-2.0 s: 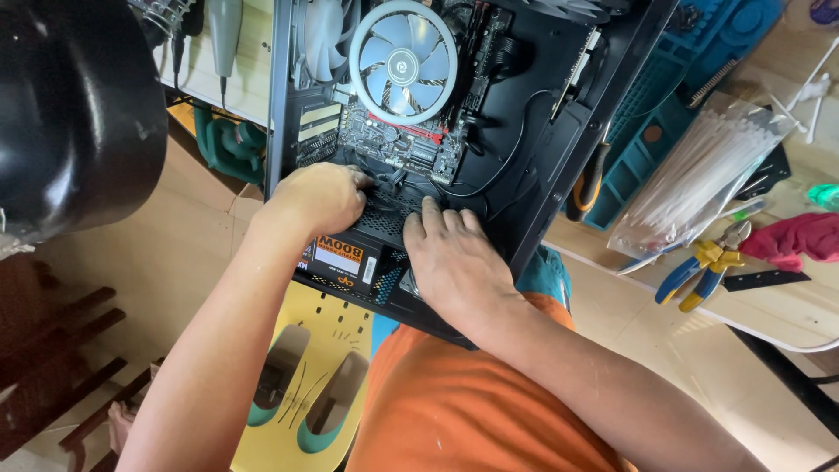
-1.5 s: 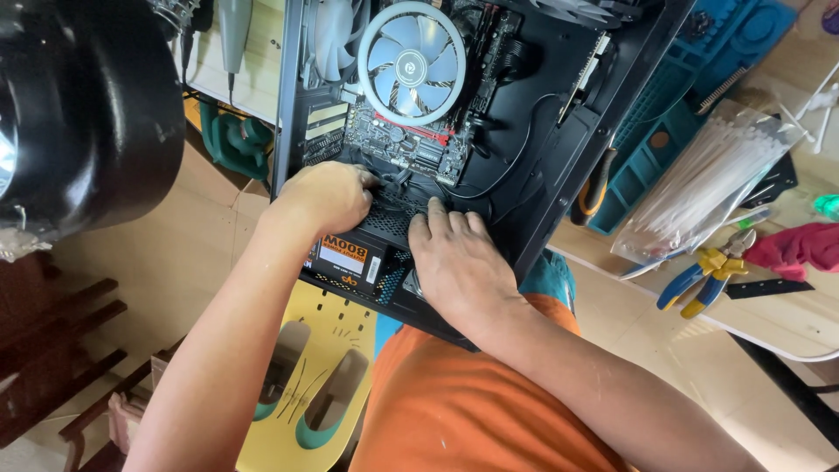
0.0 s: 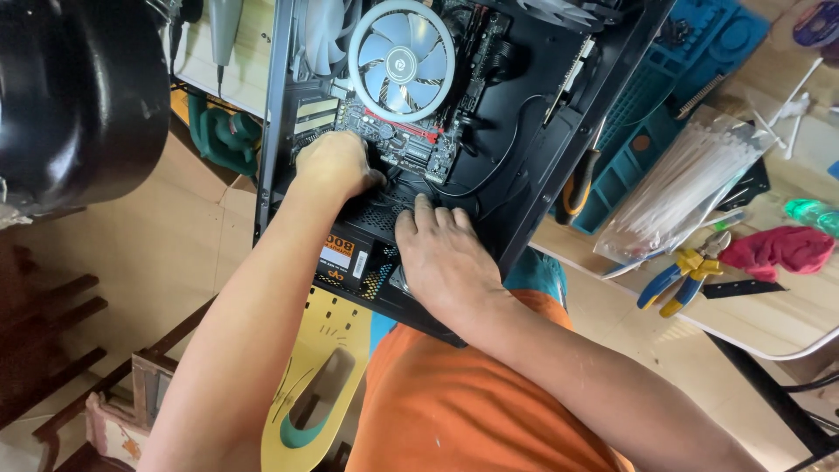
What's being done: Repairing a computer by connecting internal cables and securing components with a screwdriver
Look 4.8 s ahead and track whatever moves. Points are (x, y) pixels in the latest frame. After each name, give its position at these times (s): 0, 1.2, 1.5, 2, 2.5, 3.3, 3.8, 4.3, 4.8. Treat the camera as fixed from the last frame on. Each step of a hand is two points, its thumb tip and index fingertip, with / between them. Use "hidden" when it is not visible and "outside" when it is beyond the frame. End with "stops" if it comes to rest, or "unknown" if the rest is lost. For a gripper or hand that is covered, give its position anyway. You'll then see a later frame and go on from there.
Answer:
thin black cable with small connector: (385, 184) (402, 179) (407, 180) (379, 172) (376, 172) (393, 173) (381, 176) (384, 167) (392, 160)
left hand: (374, 173)/(360, 166) (405, 181)/(415, 167) (404, 184)/(414, 168) (372, 166)/(375, 158) (367, 169)/(374, 159) (389, 172)/(386, 167) (378, 186)/(376, 177) (359, 163)/(363, 158) (375, 142)/(386, 137)
right hand: (413, 238)/(405, 213) (413, 241)/(406, 215) (414, 243)/(407, 216) (405, 246)/(402, 216) (398, 247)/(403, 217) (406, 207)/(409, 171) (389, 181)/(385, 167) (388, 168)/(394, 164) (392, 194)/(375, 174)

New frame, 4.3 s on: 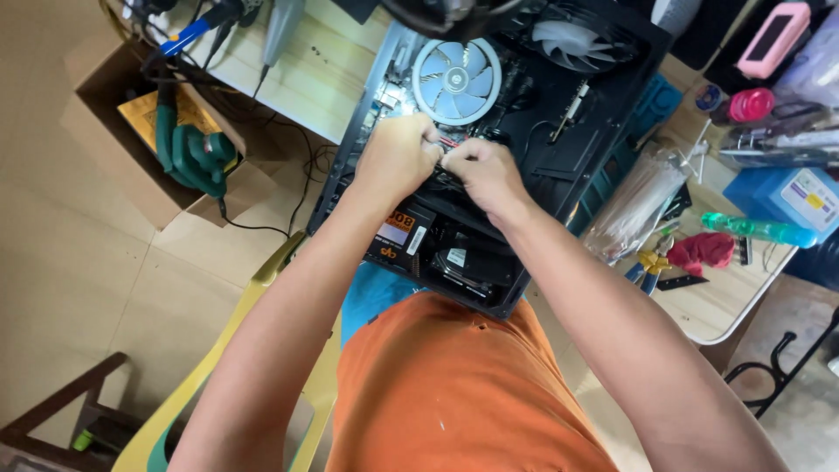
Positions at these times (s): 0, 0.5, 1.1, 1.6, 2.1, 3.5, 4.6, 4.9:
thin black cable with small connector: (442, 157) (447, 153) (420, 168) (412, 173) (408, 183) (416, 177) (432, 166) (437, 164)
left hand: (430, 147)/(431, 145) (430, 140)/(437, 138) (413, 156)/(401, 152) (407, 174)/(403, 173) (405, 173)/(404, 175) (407, 171)/(390, 164) (431, 155)/(388, 157) (437, 155)/(391, 155)
right hand: (440, 161)/(443, 160) (454, 177)/(434, 163) (462, 221)/(464, 198) (479, 220)/(470, 185) (480, 226)/(466, 173) (468, 251)/(464, 189) (464, 239)/(460, 192) (474, 232)/(461, 193)

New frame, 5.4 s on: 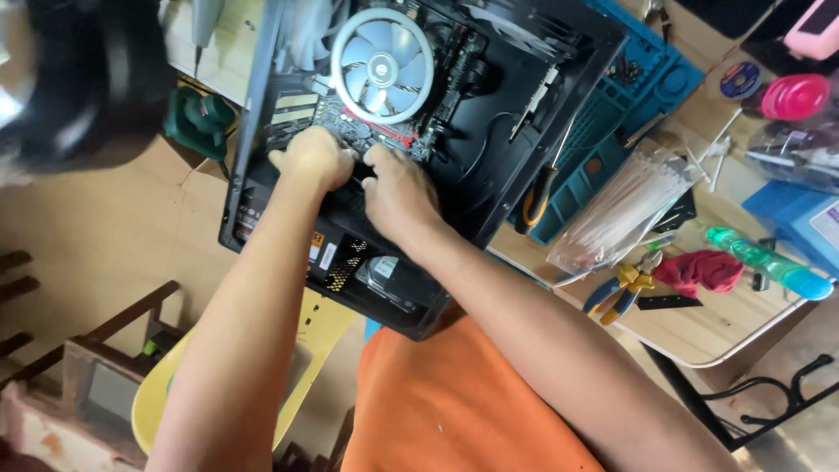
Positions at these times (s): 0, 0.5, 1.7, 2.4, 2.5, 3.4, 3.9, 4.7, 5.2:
thin black cable with small connector: (359, 164) hidden (381, 170) (383, 171) (383, 171) (360, 155) (362, 163) (367, 158) (367, 158)
left hand: (351, 150)/(345, 152) (342, 142)/(336, 135) (358, 148)/(373, 142) (378, 148)/(384, 136) (377, 155)/(384, 142) (380, 257)/(348, 174) (392, 242)/(396, 222) (391, 249)/(394, 233) (352, 249)/(351, 230)
right hand: (365, 183)/(365, 165) (369, 160)/(355, 143) (384, 170)/(385, 171) (361, 160)/(362, 160) (359, 163)/(358, 162) (355, 162)/(362, 163) (362, 162)/(368, 164) (363, 165)/(370, 166) (365, 164)/(375, 165)

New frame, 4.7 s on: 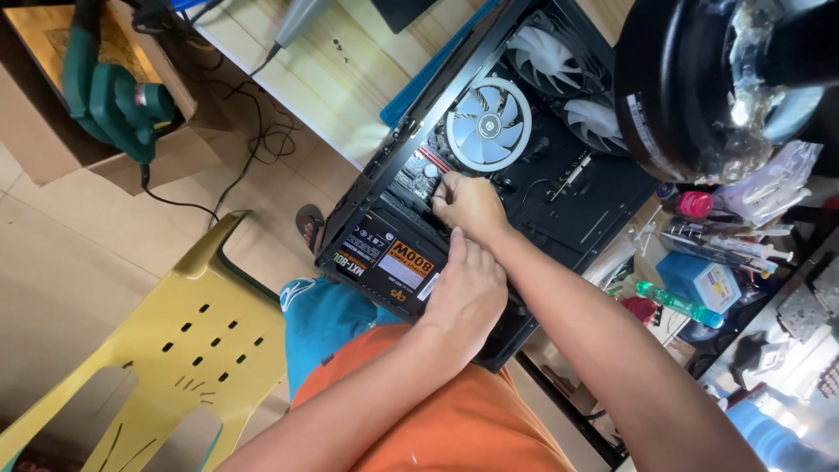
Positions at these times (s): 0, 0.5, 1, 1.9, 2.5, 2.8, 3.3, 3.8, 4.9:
left hand: (490, 279)/(486, 265) (493, 274)/(487, 257) (496, 274)/(490, 258) (494, 277)/(488, 271) (494, 277)/(489, 271) (494, 276)/(488, 272) (502, 285)/(493, 275) (437, 203)/(435, 193) (432, 206)/(413, 211)
right hand: (435, 200)/(439, 202) (437, 199)/(442, 202) (436, 198)/(440, 202) (430, 205)/(432, 202) (435, 201)/(436, 197) (433, 196)/(436, 194) (434, 199)/(428, 187) (487, 251)/(479, 250) (479, 267)/(479, 241)

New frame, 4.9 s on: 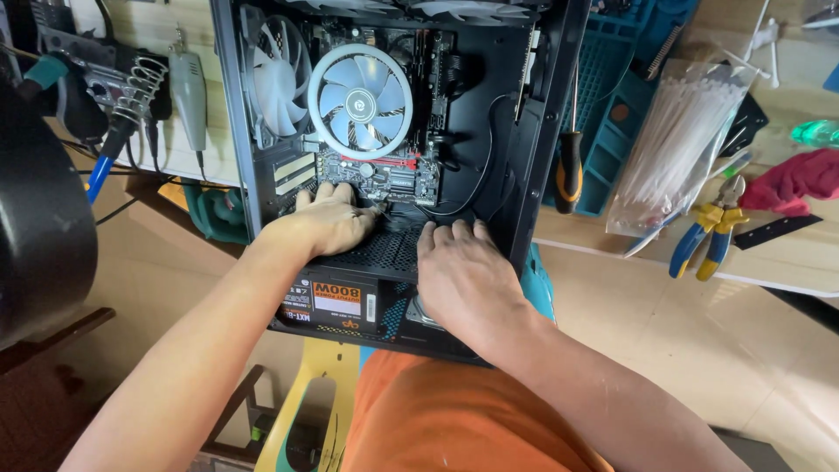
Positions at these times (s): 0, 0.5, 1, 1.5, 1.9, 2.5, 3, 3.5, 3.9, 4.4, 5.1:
left hand: (374, 216)/(377, 220) (388, 220)/(373, 211) (373, 223)/(372, 206) (377, 220)/(369, 208) (375, 221)/(370, 207) (381, 223)/(378, 217) (368, 218)/(364, 215) (375, 215)/(365, 216) (379, 220)/(362, 215) (451, 145)/(451, 150) (462, 142)/(455, 142)
right hand: (430, 265)/(431, 229) (435, 260)/(432, 229) (435, 258)/(431, 232) (435, 261)/(430, 234) (436, 261)/(431, 235) (435, 262)/(430, 233) (435, 260)/(429, 233) (436, 261)/(432, 234) (436, 260)/(432, 237) (433, 265)/(431, 239) (429, 270)/(438, 261)

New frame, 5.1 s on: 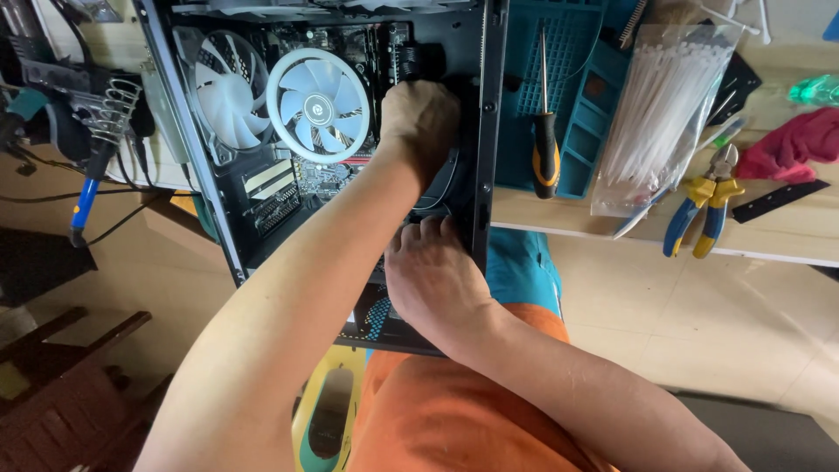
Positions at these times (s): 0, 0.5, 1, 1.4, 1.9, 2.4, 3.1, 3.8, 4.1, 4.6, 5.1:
left hand: (431, 132)/(425, 133) (420, 138)/(411, 139) (433, 148)/(424, 138) (392, 114)/(410, 103) (426, 154)/(425, 123) (371, 161)/(378, 146) (404, 154)/(408, 154) (291, 228)/(292, 211) (248, 290)/(238, 275) (247, 290)/(246, 285) (243, 293)/(246, 287)
right hand: (402, 267)/(410, 257) (407, 265)/(408, 236) (409, 261)/(410, 249) (404, 258)/(405, 237) (408, 257)/(410, 247) (402, 255)/(403, 241) (402, 258)/(402, 248) (344, 297)/(393, 250) (417, 190)/(421, 166) (436, 142)/(442, 117) (419, 155)/(432, 136)

